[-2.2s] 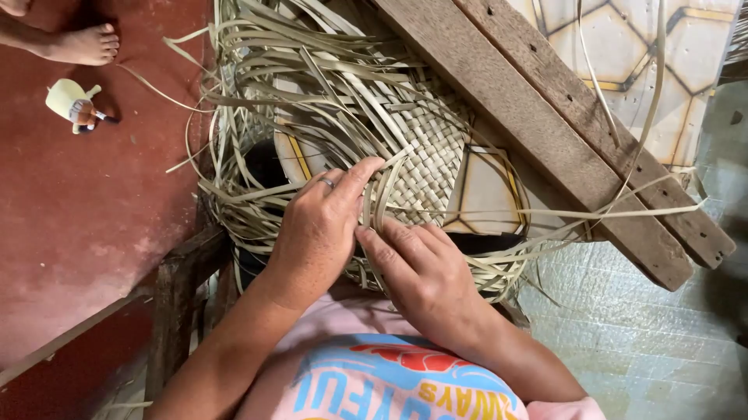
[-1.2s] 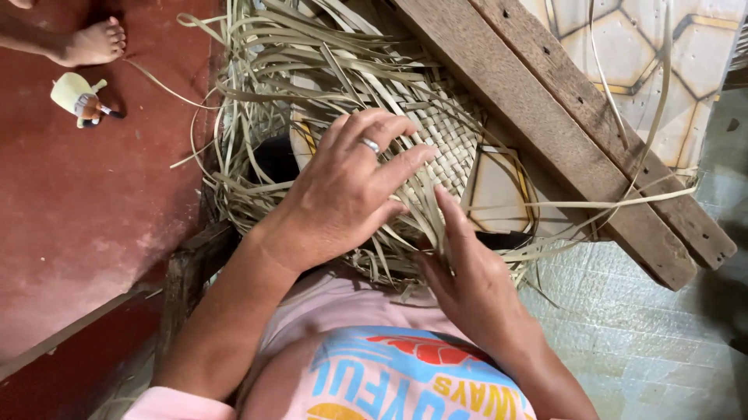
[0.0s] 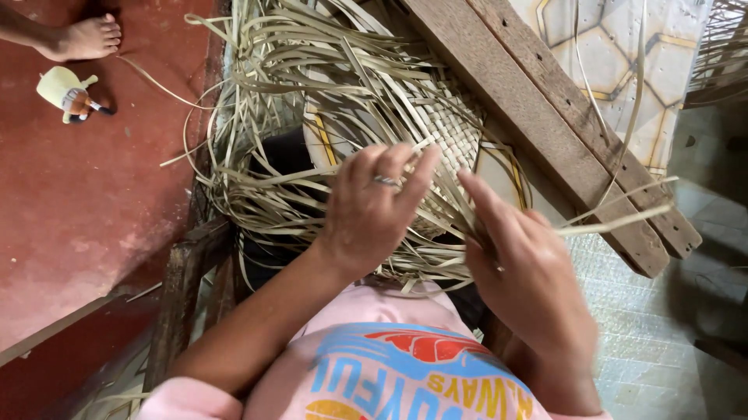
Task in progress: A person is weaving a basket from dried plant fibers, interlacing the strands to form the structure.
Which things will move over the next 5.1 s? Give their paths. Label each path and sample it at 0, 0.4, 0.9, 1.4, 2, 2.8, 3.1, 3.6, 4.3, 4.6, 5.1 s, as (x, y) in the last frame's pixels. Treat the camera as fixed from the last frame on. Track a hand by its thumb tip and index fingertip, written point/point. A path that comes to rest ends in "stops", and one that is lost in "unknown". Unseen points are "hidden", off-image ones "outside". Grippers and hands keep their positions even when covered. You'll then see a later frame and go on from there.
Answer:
partly woven plant-fiber basket with loose strands: (430, 152) (438, 160) (421, 158) (406, 174) (416, 173) (419, 179) (425, 176) (427, 175) (436, 173) stops
left hand: (421, 172)/(430, 147) (459, 98)/(482, 90) (388, 194)/(377, 181) (384, 186)/(379, 151) (393, 177)/(390, 166) (396, 172)/(399, 158) (416, 173)/(409, 161) (412, 172)/(412, 150) (419, 159)/(411, 157) (416, 168)/(413, 151) (419, 163)/(418, 163)
right hand: (474, 241)/(467, 178) (523, 280)/(495, 254) (451, 195)/(428, 173) (407, 158)/(391, 149) (414, 177)/(424, 172) (413, 170)/(419, 170) (436, 178)/(446, 157) (434, 151)/(443, 141) (465, 165)/(474, 152) (475, 134)/(466, 115) (449, 147)/(448, 115)

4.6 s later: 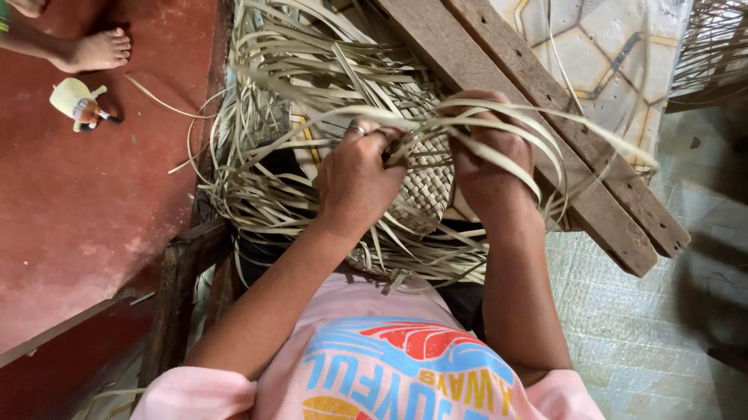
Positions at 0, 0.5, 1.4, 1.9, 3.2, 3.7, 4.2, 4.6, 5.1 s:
partly woven plant-fiber basket with loose strands: (421, 173) (422, 175) (414, 182) (422, 178) (428, 162) (434, 171) (450, 177) (430, 167) (440, 143)
left hand: (398, 167)/(395, 150) (403, 162)/(402, 162) (390, 147)/(381, 153) (408, 154)/(391, 151) (365, 35)/(358, 44) outside (500, 30)/outside (430, 130)/(442, 137) (408, 113)/(419, 114)
right hand: (450, 131)/(440, 113) (428, 145)/(427, 114) (404, 126)/(408, 111) (441, 169)/(440, 135) (556, 202)/(575, 179) (710, 194)/(725, 201) (583, 212)/(582, 196) (461, 173)/(451, 169) (486, 143)/(479, 117)

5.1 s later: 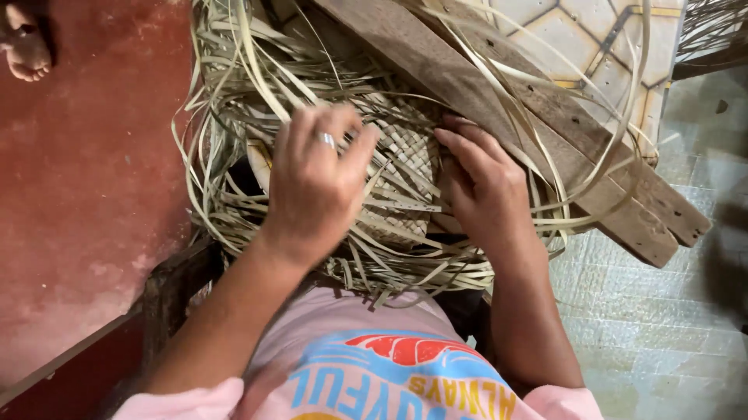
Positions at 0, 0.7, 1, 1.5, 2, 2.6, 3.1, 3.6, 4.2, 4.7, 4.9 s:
partly woven plant-fiber basket with loose strands: (397, 166) (403, 142) (405, 142) (403, 147) (405, 143) (405, 145) (413, 146) (388, 150) (382, 154) (404, 155) (406, 152)
left hand: (357, 137)/(369, 137) (375, 166)/(375, 167) (378, 167)/(384, 167) (394, 216)/(393, 215) (349, 164)/(349, 169) (381, 176)/(387, 178) (392, 162)/(397, 155) (384, 183)/(385, 180) (375, 180)/(377, 178) (377, 169)/(385, 174) (383, 171)/(388, 170)
right hand: (450, 160)/(438, 132) (473, 142)/(456, 128) (444, 170)/(444, 127) (428, 162)/(439, 127) (427, 165)/(435, 139) (427, 163)/(439, 136) (429, 163)/(441, 143) (394, 153)/(391, 148) (405, 162)/(399, 147) (423, 216)/(422, 205) (425, 212)/(418, 202)

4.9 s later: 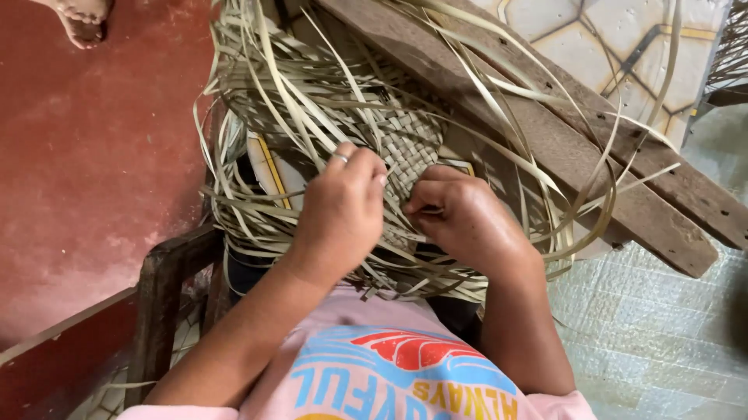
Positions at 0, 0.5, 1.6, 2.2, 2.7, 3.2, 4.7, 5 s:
partly woven plant-fiber basket with loose strands: (400, 157) (402, 154) (407, 158) (401, 160) (385, 170) stops
left hand: (374, 175)/(378, 174) (380, 170)/(389, 165) (372, 170)/(382, 158) (389, 170)/(386, 173) (371, 178)/(375, 172) (373, 171)/(366, 177) (371, 175)/(369, 174) (372, 171)/(370, 172)
right hand: (414, 221)/(407, 210) (414, 218)/(409, 207) (412, 216)/(414, 209) (427, 179)/(419, 174) (397, 166)/(404, 167) (421, 167)/(420, 160) (399, 169)/(400, 167) (390, 185)/(403, 178)

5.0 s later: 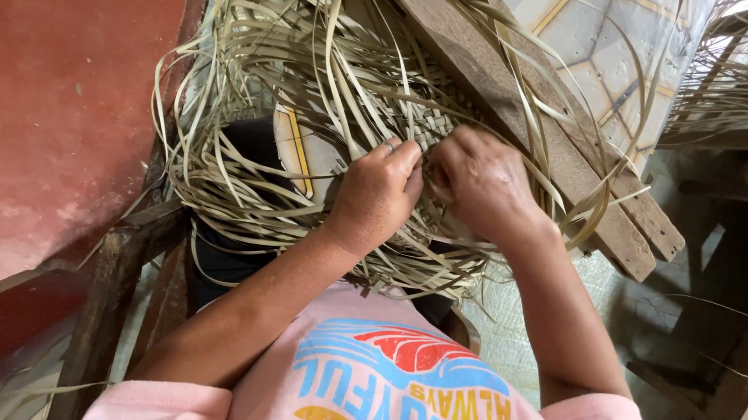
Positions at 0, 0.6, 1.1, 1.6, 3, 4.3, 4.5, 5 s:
partly woven plant-fiber basket with loose strands: (425, 163) (437, 163) (432, 176) (432, 176) (417, 183) (396, 187) (391, 189) (388, 195)
left hand: (414, 167)/(415, 168) (427, 162)/(421, 167) (418, 156)/(419, 163) (415, 166)/(411, 172) (394, 183)/(401, 176) (463, 83)/(492, 78) (462, 104)/(502, 95) (466, 120)/(505, 117)
right hand: (429, 182)/(444, 177) (442, 209)/(436, 204) (451, 166)/(453, 158) (441, 165)/(451, 161) (432, 172)/(440, 155) (411, 162)/(419, 159) (411, 168)/(417, 163) (421, 154)/(429, 173)

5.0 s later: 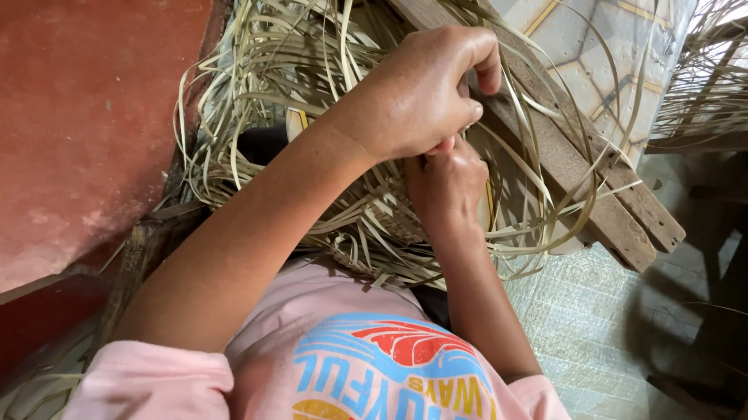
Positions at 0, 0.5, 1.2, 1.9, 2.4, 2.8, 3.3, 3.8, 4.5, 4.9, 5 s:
partly woven plant-fiber basket with loose strands: (388, 181) (420, 172) (404, 173) (402, 175) (394, 181) (383, 187) (371, 212) (332, 262) (375, 215) (383, 203) (382, 204)
left hand: (454, 102)/(487, 97) (363, 187)/(374, 179) (362, 208)/(364, 190) (365, 195)/(366, 213) (342, 196)/(341, 208) (341, 198)/(343, 201) (303, 288)/(310, 292) outside (366, 187)/(344, 192) (358, 197)/(342, 203) (357, 195)/(342, 203)
right hand: (419, 147)/(428, 164) (452, 162)/(452, 154) (418, 150)/(425, 139) (401, 155)/(432, 137) (401, 158)/(433, 142) (382, 169)/(385, 163) (379, 172)/(383, 163) (372, 180)/(375, 171) (369, 179)/(377, 170) (399, 169)/(401, 161) (400, 167)/(401, 161)

